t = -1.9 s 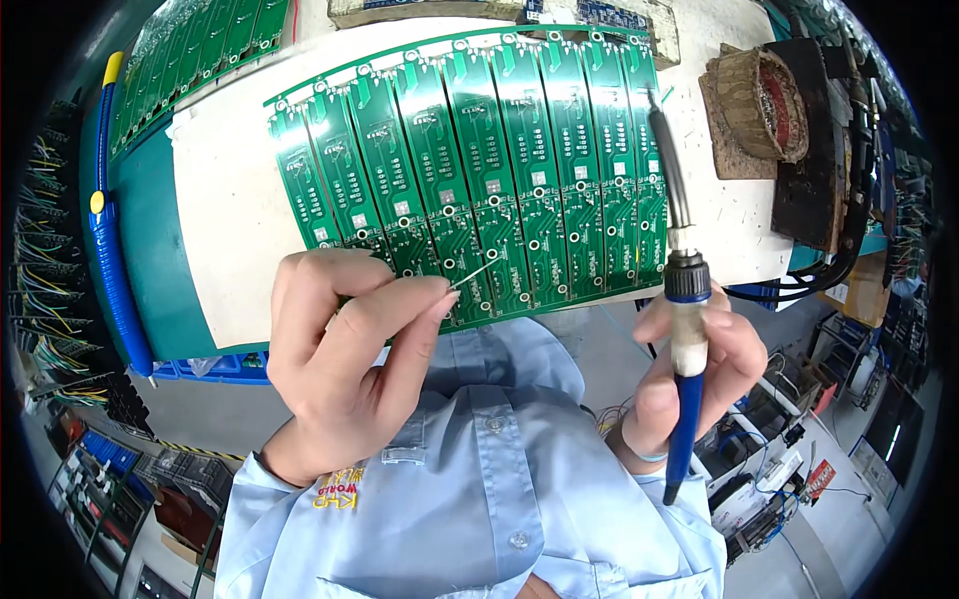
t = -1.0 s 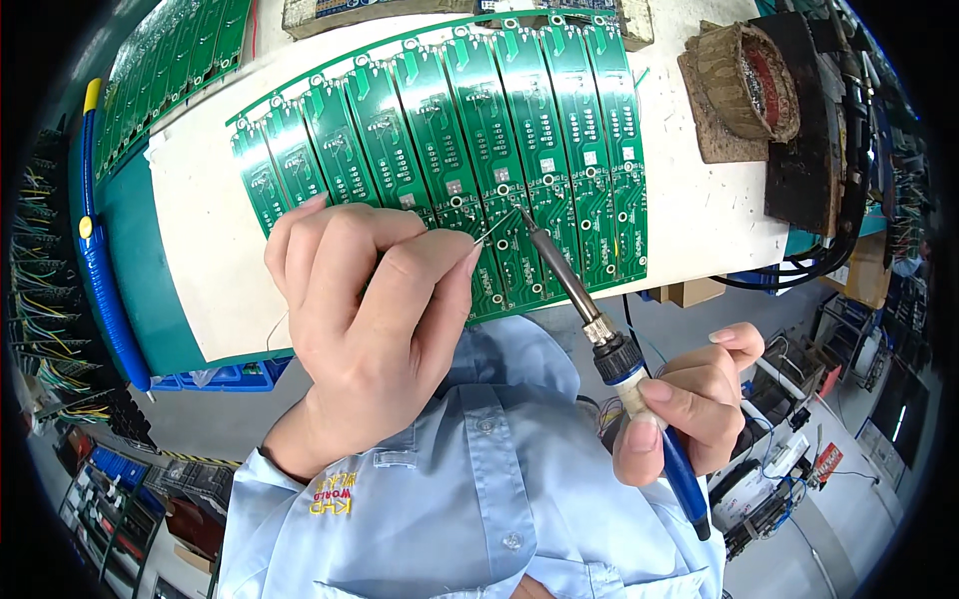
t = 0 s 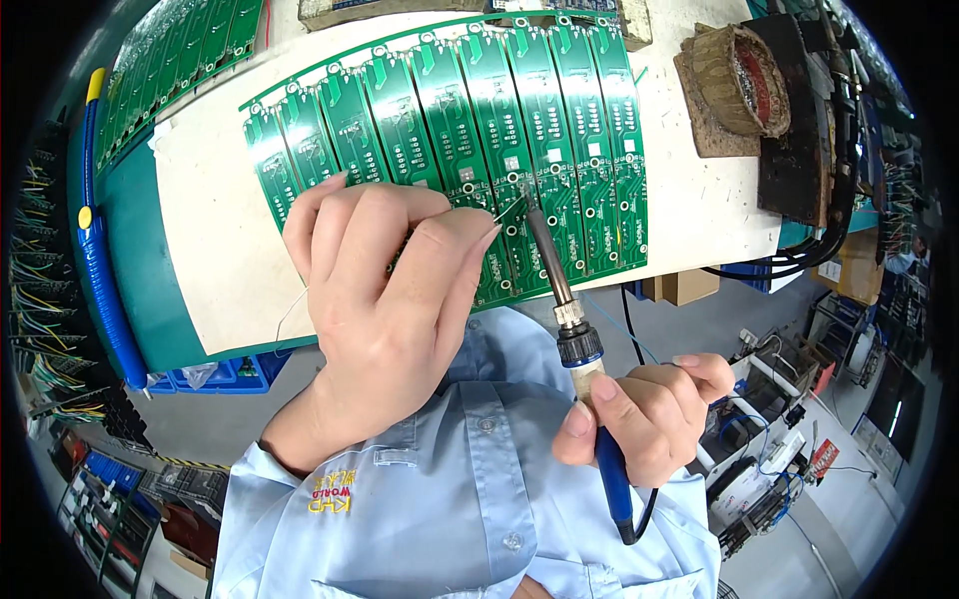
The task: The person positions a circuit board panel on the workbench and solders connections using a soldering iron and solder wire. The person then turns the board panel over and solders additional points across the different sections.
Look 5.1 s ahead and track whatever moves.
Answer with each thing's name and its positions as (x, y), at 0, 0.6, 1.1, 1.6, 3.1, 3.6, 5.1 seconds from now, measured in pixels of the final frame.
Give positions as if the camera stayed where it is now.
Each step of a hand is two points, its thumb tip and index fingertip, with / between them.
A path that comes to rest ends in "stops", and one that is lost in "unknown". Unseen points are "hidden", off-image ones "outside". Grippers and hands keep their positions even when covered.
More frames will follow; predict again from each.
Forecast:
blue-handled soldering iron: (580, 349) (597, 341) (597, 342) (784, 257) (766, 250) (646, 333) (605, 341)
thin solder wire: (498, 220) (497, 221) (468, 224) (472, 238) (478, 236) (505, 226) (522, 219)
left hand: (464, 233)/(475, 224) (462, 240)/(475, 231) (444, 244)/(459, 241) (439, 257)/(448, 250) (449, 249)/(459, 236) (475, 245)/(487, 231) (485, 230)/(504, 220)
right hand: (580, 392)/(585, 382) (602, 389)/(615, 377) (626, 406)/(641, 384) (780, 290)/(789, 257) (784, 297)/(789, 261) (663, 386)/(657, 361) (597, 393)/(601, 363)

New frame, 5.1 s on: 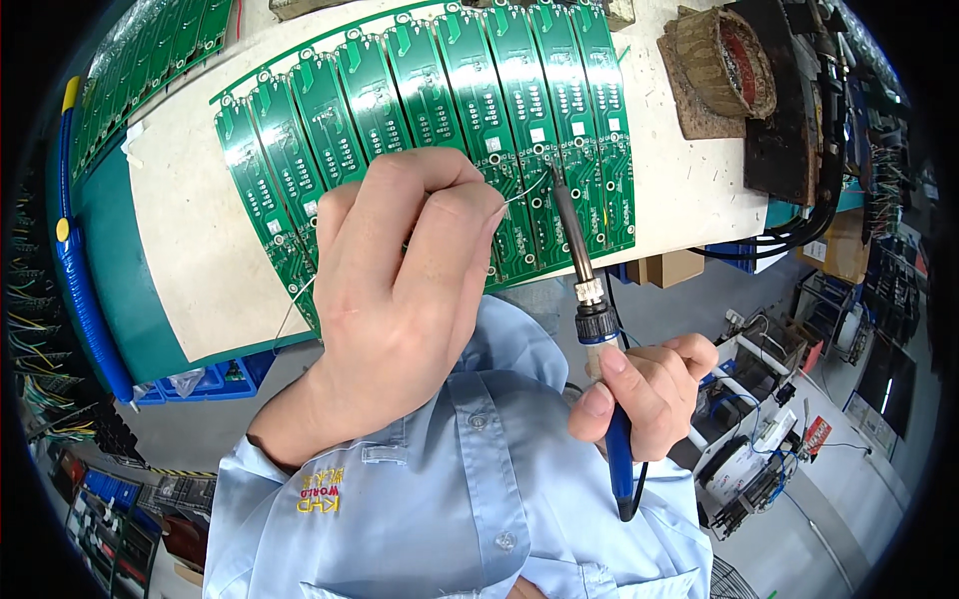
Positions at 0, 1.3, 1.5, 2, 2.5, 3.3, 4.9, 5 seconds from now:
blue-handled soldering iron: (596, 325) (613, 317) (622, 308) (624, 299) (771, 256) (708, 302) (544, 340) (545, 342)
thin solder wire: (506, 202) (502, 203) (486, 211) (463, 222) (428, 227) (528, 204) (403, 237) (401, 240)
left hand: (468, 215)/(488, 203) (467, 220)/(486, 209) (453, 235)/(470, 220) (429, 234)/(451, 219) (408, 237)/(422, 218) (491, 223)/(513, 207) (387, 246)/(385, 236) (381, 251)/(378, 241)
right hand: (591, 379)/(594, 348) (608, 361)/(615, 348) (609, 351)/(621, 339) (614, 341)/(630, 331) (728, 313)/(764, 288) (716, 345)/(732, 325) (539, 380)/(542, 376) (538, 380)/(541, 379)

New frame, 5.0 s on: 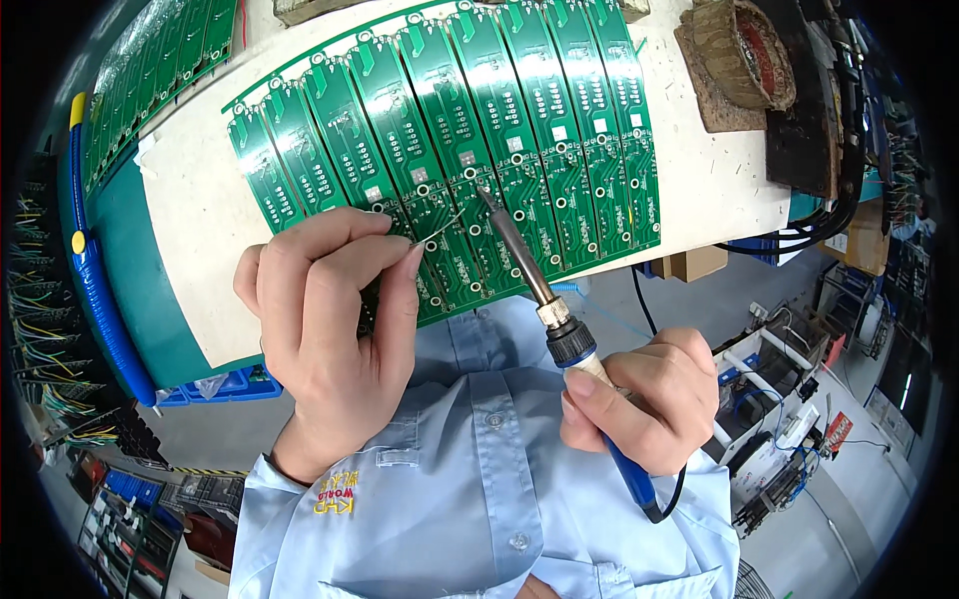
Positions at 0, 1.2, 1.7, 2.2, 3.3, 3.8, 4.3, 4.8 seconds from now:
green circuit board panel: (450, 162) (450, 162) (450, 162) (450, 162) (450, 162) (462, 168) (432, 209) (432, 213)
blue-handled soldering iron: (569, 344) (565, 342) (592, 338) (779, 166) (718, 263) (733, 215) (781, 176) (634, 179)
thin solder wire: (423, 244) hidden (392, 266) (347, 272) (305, 289) (314, 308) (287, 49) hidden
right hand: (562, 383)/(566, 381) (570, 371)/(565, 382) (595, 382)/(601, 370) (768, 191)/(802, 183) (713, 318)/(741, 287) (674, 258)/(707, 226) (738, 196)/(765, 166) (581, 232)/(613, 204)

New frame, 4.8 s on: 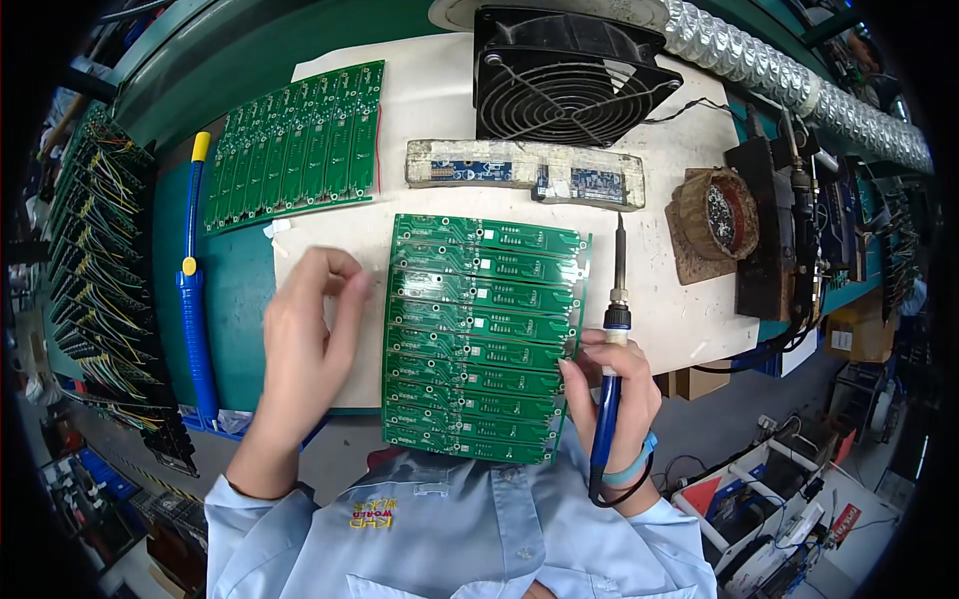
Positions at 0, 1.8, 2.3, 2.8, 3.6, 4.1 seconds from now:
green circuit board panel: (482, 337) (507, 324) stops
blue-handled soldering iron: (616, 326) (558, 312) (590, 343) (563, 346) (705, 317) (729, 295)
thin solder wire: hidden (456, 241) (447, 258) (457, 265) (422, 227) (423, 313)
left hand: (362, 292)/(360, 286) (435, 252)/(433, 244) (428, 270)/(426, 261) (436, 277)/(437, 267) (408, 250)/(404, 237) (414, 328)/(409, 319)
right hand: (578, 360)/(599, 344) (567, 344)/(577, 327) (603, 367)/(611, 359) (575, 374)/(585, 363) (696, 363)/(714, 342) (703, 320)/(730, 299)

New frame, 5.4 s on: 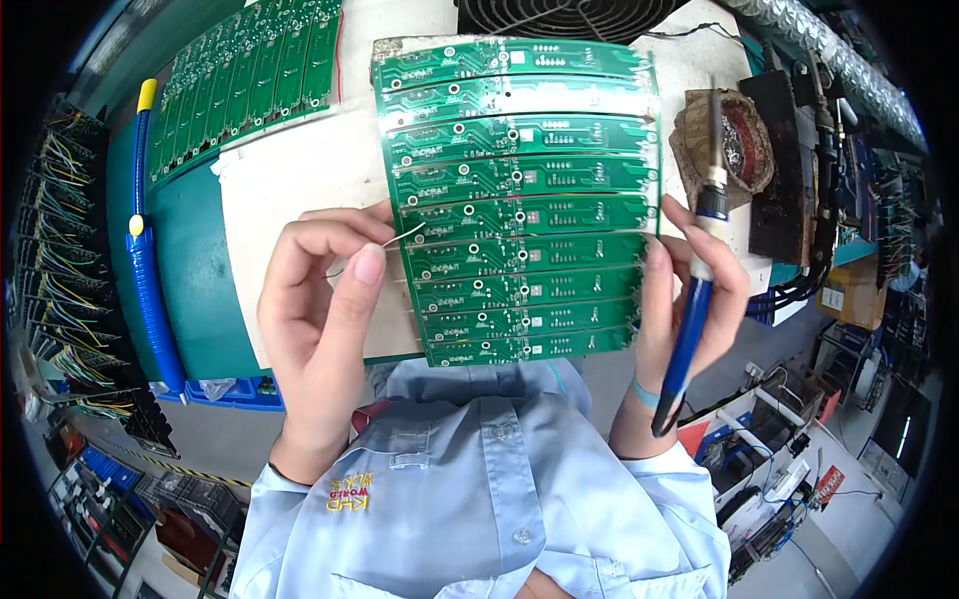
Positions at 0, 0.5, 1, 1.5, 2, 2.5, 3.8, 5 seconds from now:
blue-handled soldering iron: (710, 217) (747, 235) (740, 241) (736, 248) (734, 248) (735, 247) (731, 243) (724, 230)
thin solder wire: (387, 244) (381, 240) (404, 247) (404, 261) (403, 262) (412, 258) (387, 229) (391, 218)
left hand: (373, 264)/(367, 256) (373, 256)/(362, 247) (381, 261)/(374, 257) (393, 278)/(373, 265) (396, 279)/(376, 262) (403, 271)/(386, 257) (388, 256)/(372, 234) (389, 241)/(387, 231)
right hand: (653, 256)/(685, 237) (714, 259)/(726, 244) (707, 271)/(720, 255) (704, 279)/(715, 267) (708, 284)/(712, 265) (706, 282)/(713, 271) (704, 275)/(713, 262) (694, 263)/(705, 247)

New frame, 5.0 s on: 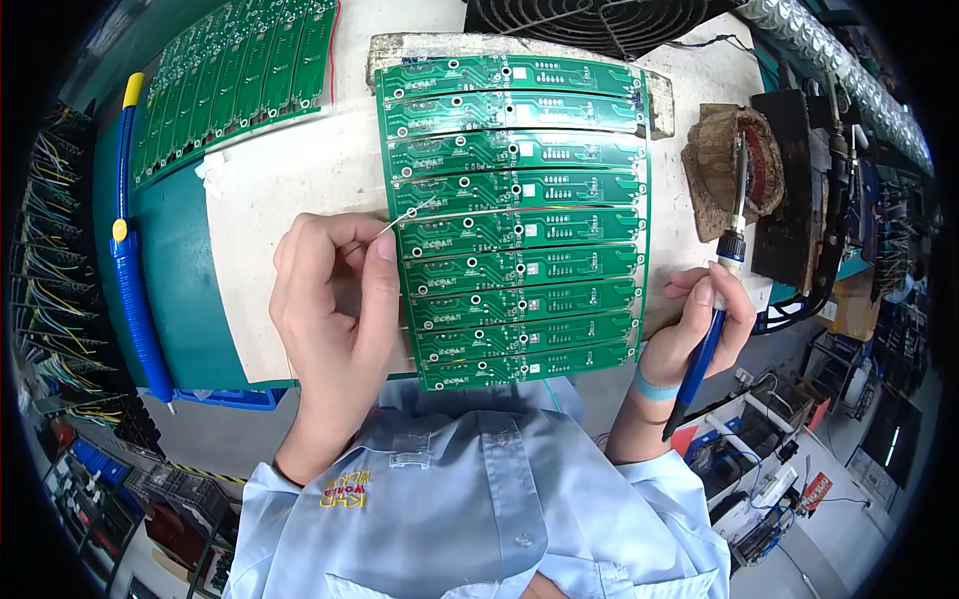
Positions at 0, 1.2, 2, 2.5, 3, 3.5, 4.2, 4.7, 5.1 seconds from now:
green circuit board panel: (515, 222) (510, 208) (522, 235) (515, 235) (515, 235) (515, 235) (515, 235) (515, 235) (516, 249)
blue-handled soldering iron: (730, 252) (724, 245) (701, 371) (582, 442) (577, 442) (566, 433) (560, 438) (751, 260) (724, 259)
thin solder wire: (388, 228) hidden (409, 312) (451, 332) (465, 336) (464, 331) (462, 331) (441, 324) (435, 311)
right hand: (698, 283)/(710, 268) (687, 267)/(701, 252) (691, 419)/(719, 384) (585, 480)/(610, 460) (574, 479)/(605, 461) (559, 474)/(589, 456) (552, 477)/(578, 462) (709, 259)/(728, 239) (693, 273)/(713, 259)

